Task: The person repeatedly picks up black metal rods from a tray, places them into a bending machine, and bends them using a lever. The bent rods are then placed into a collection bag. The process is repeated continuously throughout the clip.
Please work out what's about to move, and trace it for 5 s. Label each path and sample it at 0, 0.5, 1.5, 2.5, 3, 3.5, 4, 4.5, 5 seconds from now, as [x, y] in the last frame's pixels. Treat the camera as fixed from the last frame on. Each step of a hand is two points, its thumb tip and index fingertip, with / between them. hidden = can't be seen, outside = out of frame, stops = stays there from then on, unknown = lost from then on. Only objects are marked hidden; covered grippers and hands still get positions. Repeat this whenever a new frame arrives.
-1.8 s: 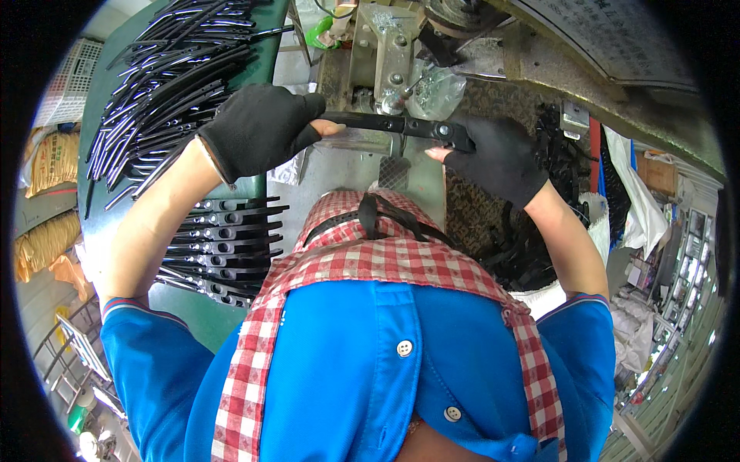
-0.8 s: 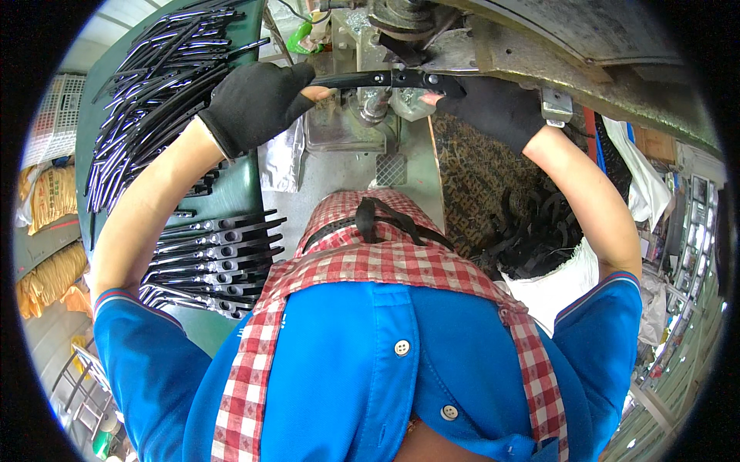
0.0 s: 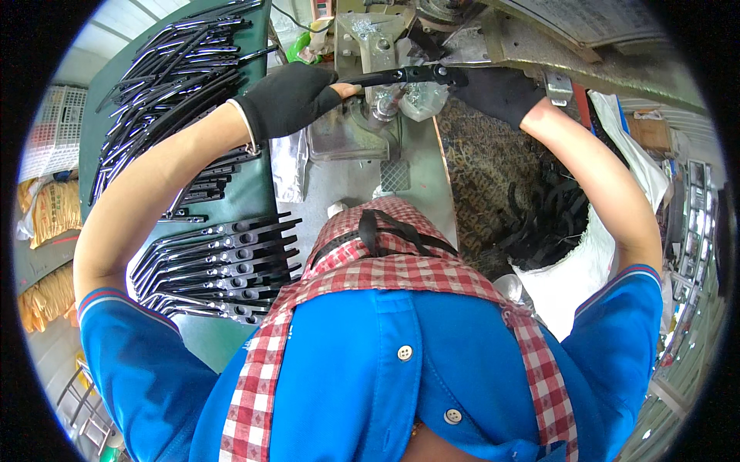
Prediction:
bent black metal rod with plastic end piece: [361, 80] [350, 78] [327, 99] [220, 286] hidden hidden hidden hidden hidden
bent black metal rod: hidden hidden hidden hidden hidden [175, 198] [204, 155] [303, 129] [284, 134]
black plastic end piece: hidden hidden hidden hidden hidden hidden [535, 130] [481, 111] [453, 112]
left hand: [349, 91]/[324, 94] [339, 88]/[334, 70] [315, 112]/[321, 92] [185, 283]/[184, 284] [171, 237]/[170, 215] [167, 211]/[170, 198] [205, 165]/[210, 143] [346, 137]/[342, 113] [356, 134]/[344, 117]
right hand: [443, 91]/[448, 71] [431, 94]/[438, 73] [412, 92]/[414, 82] [430, 58]/[427, 54] [410, 116]/[413, 113] [525, 123]/[527, 122] [525, 125]/[522, 125] [484, 113]/[486, 99] [453, 114]/[455, 101]

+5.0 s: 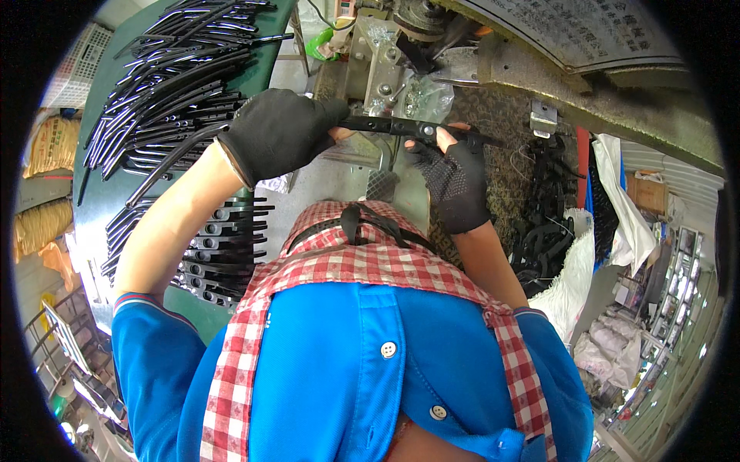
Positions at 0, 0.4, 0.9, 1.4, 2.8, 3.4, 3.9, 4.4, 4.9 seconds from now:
bent black metal rod: [272, 122] [295, 99] [305, 87] [297, 79] [153, 227] hidden hidden hidden hidden
black plastic end piece: [442, 133] [454, 106] [438, 100] [442, 109] [230, 219] hidden hidden hidden hidden
bent black metal rod: hidden hidden hidden hidden hidden hidden hidden [161, 165] [162, 95]
left hand: [339, 136]/[333, 117] [354, 112]/[350, 92] [359, 101]/[348, 86] [346, 96]/[347, 73] [175, 223]/[182, 214] [157, 179]/[151, 173] [137, 159]/[137, 164] [140, 175]/[141, 186] [169, 182]/[163, 183]
right hand: [441, 134]/[447, 122] [450, 108]/[457, 97] [435, 105]/[426, 98] [432, 127]/[426, 124] [417, 105]/[423, 103] [421, 85]/[420, 87] [428, 109]/[432, 100] [519, 225]/[529, 214] [546, 177]/[545, 174]

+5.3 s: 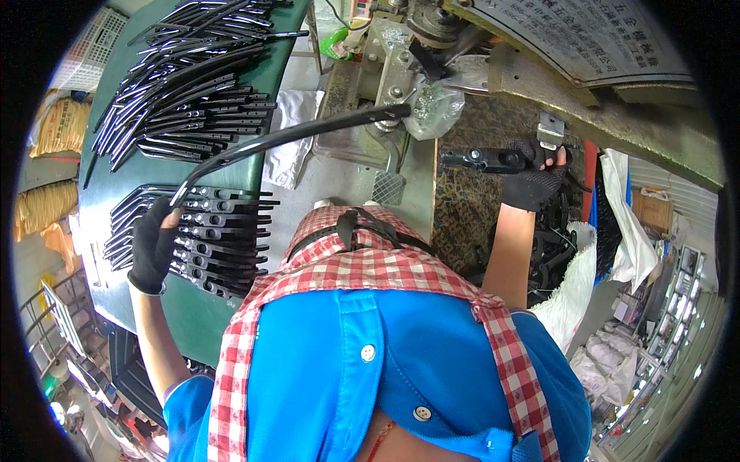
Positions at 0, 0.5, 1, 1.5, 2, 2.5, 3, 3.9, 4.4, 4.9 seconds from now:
bent black metal rod: [277, 137] [305, 152] [303, 146] [296, 145] [303, 122] [307, 84] [305, 82] [307, 75] [280, 104] [171, 164]
black plastic end piece: [499, 161] [507, 145] [478, 145] [459, 161] [461, 140] [459, 106] [447, 110] [454, 115] [421, 124] [282, 140]
left hand: [173, 210]/[173, 210] [197, 210]/[199, 219] [198, 188]/[193, 192] [198, 170]/[192, 174] [199, 149]/[196, 147] [203, 116]/[202, 116] [245, 94]/[246, 71] [325, 89]/[331, 66] [286, 114]/[306, 95] [178, 171]/[188, 151]
right hand: [566, 150]/[557, 147] [574, 142]/[565, 160] [557, 129]/[547, 143] [449, 177]/[456, 140] [439, 155]/[455, 137] [432, 121]/[452, 103] [437, 125]/[452, 113] [426, 110]/[435, 100] [519, 181]/[513, 181] [514, 180]/[510, 182]

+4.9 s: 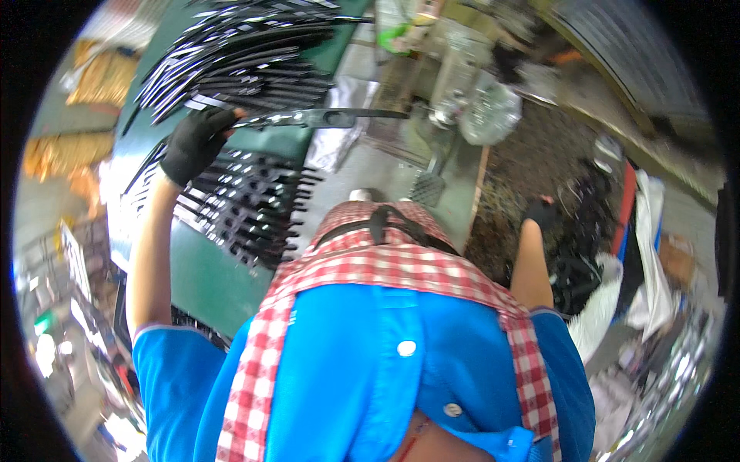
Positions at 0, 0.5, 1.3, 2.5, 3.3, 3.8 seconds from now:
bent black metal rod: [220, 122] [193, 173] hidden hidden hidden hidden
black plastic end piece: [338, 118] [275, 176] hidden hidden hidden hidden
bent black metal rod: hidden hidden [218, 126] [373, 104] [361, 87] [375, 67]
black plastic end piece: hidden hidden hidden [538, 151] [513, 128] [519, 114]
left hand: [226, 130]/[240, 112] [197, 177]/[200, 170] [212, 132]/[220, 113] [385, 121]/[375, 105] [397, 108]/[370, 96] [408, 85]/[382, 76]
right hand: [553, 202]/[549, 204] [533, 137]/[532, 135] [500, 127]/[501, 122] [576, 163]/[560, 146] [526, 116]/[519, 125] [530, 109]/[527, 120]

